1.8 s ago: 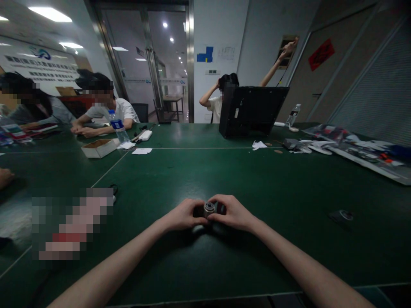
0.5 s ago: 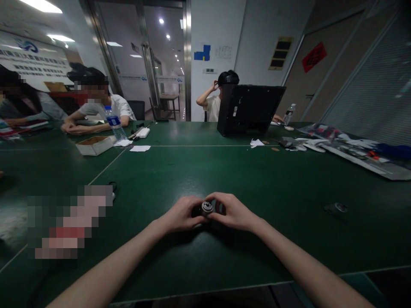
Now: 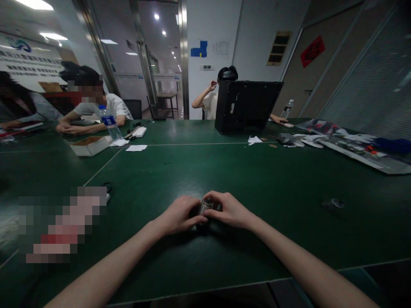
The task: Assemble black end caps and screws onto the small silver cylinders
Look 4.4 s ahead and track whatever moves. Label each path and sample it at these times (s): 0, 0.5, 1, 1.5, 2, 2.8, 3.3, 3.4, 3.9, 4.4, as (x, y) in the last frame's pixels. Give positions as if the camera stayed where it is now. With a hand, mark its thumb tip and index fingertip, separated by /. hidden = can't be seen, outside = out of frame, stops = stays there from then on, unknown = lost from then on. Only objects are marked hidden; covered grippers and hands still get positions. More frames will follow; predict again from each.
larger silver cylinder: (205, 209) (203, 211) (203, 211) (203, 212) (204, 211) (203, 212) (203, 213) (204, 212) (205, 210) (222, 196)
tiny metal screw: hidden hidden hidden hidden (204, 207) (214, 213) stops
left hand: (207, 220)/(199, 215) (203, 212)/(202, 213) (207, 223)/(201, 213) (206, 223)/(203, 214) (206, 222)/(205, 215) (204, 223)/(201, 212) (202, 222)/(202, 212) (202, 222)/(203, 212) (202, 219)/(203, 213) (202, 227)/(203, 204)
right hand: (205, 215)/(203, 205) (205, 207)/(202, 200) (205, 220)/(202, 200) (206, 221)/(202, 206) (206, 208)/(205, 208) (218, 218)/(214, 214) (225, 205)/(221, 199) (222, 206)/(219, 201) (206, 219)/(200, 204) (222, 202)/(224, 190)

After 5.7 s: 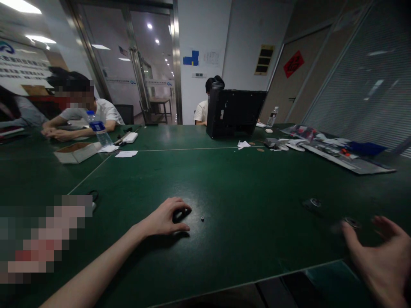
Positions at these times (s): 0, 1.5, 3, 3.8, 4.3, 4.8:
smaller silver cylinder: (312, 204) (312, 204) (312, 204) (312, 204) (312, 204) (276, 206)
tiny metal screw: (202, 219) (194, 225) (356, 215) (352, 218) (349, 219) hidden
right hand: (343, 225)/(377, 214) (199, 226)/(193, 226) (361, 219)/(362, 215) (356, 224)/(358, 223) (354, 222)/(356, 222) unknown

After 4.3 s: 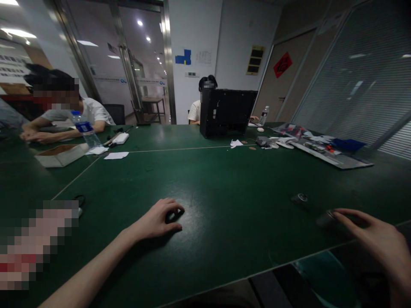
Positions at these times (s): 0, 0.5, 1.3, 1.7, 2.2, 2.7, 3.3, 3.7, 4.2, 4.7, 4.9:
smaller silver cylinder: (299, 198) (266, 202) (200, 210) (191, 218) (190, 221) (189, 220) (185, 219) (184, 218) (182, 215) (187, 215) (186, 217)
left hand: (182, 227)/(184, 211) (182, 227)/(184, 212) (182, 228)/(184, 213) (181, 227)/(183, 214) (181, 227)/(183, 214) (182, 226)/(183, 215) (182, 225)/(183, 216) (184, 223)/(180, 221) (181, 217)/(182, 214) (183, 218)/(184, 217) (184, 221)/(185, 217)

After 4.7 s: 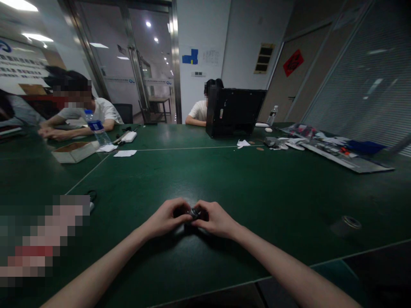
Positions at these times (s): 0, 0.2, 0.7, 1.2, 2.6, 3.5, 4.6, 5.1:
left hand: (191, 217)/(191, 215) (192, 219)/(192, 215) (192, 228)/(194, 215) (192, 222)/(193, 213) stops

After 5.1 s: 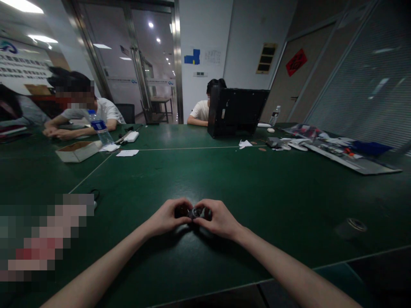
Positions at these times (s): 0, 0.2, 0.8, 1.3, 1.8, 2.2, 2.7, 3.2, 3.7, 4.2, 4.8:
right hand: (195, 221)/(194, 213) (194, 222)/(195, 214) (195, 227)/(195, 216) (197, 227)/(195, 215) (196, 221)/(194, 211) (196, 221)/(194, 212) (197, 225)/(195, 214) (199, 225)/(194, 214) (198, 224)/(194, 214) (195, 225)/(193, 215) (195, 228)/(190, 206)

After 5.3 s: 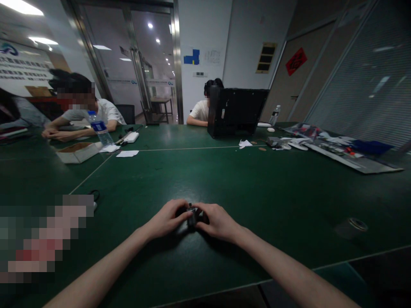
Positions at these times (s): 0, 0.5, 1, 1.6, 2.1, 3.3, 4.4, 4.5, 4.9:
left hand: (192, 213)/(190, 215) (192, 212)/(190, 215) (192, 214)/(191, 214) (193, 215)/(192, 214) (192, 215)/(192, 214) (195, 230)/(192, 216) (193, 223)/(191, 214) stops
right hand: (197, 226)/(190, 208) (197, 227)/(190, 209) (197, 224)/(191, 208) (199, 219)/(190, 208) (199, 222)/(191, 208) (199, 226)/(193, 216) (198, 217)/(198, 208) stops

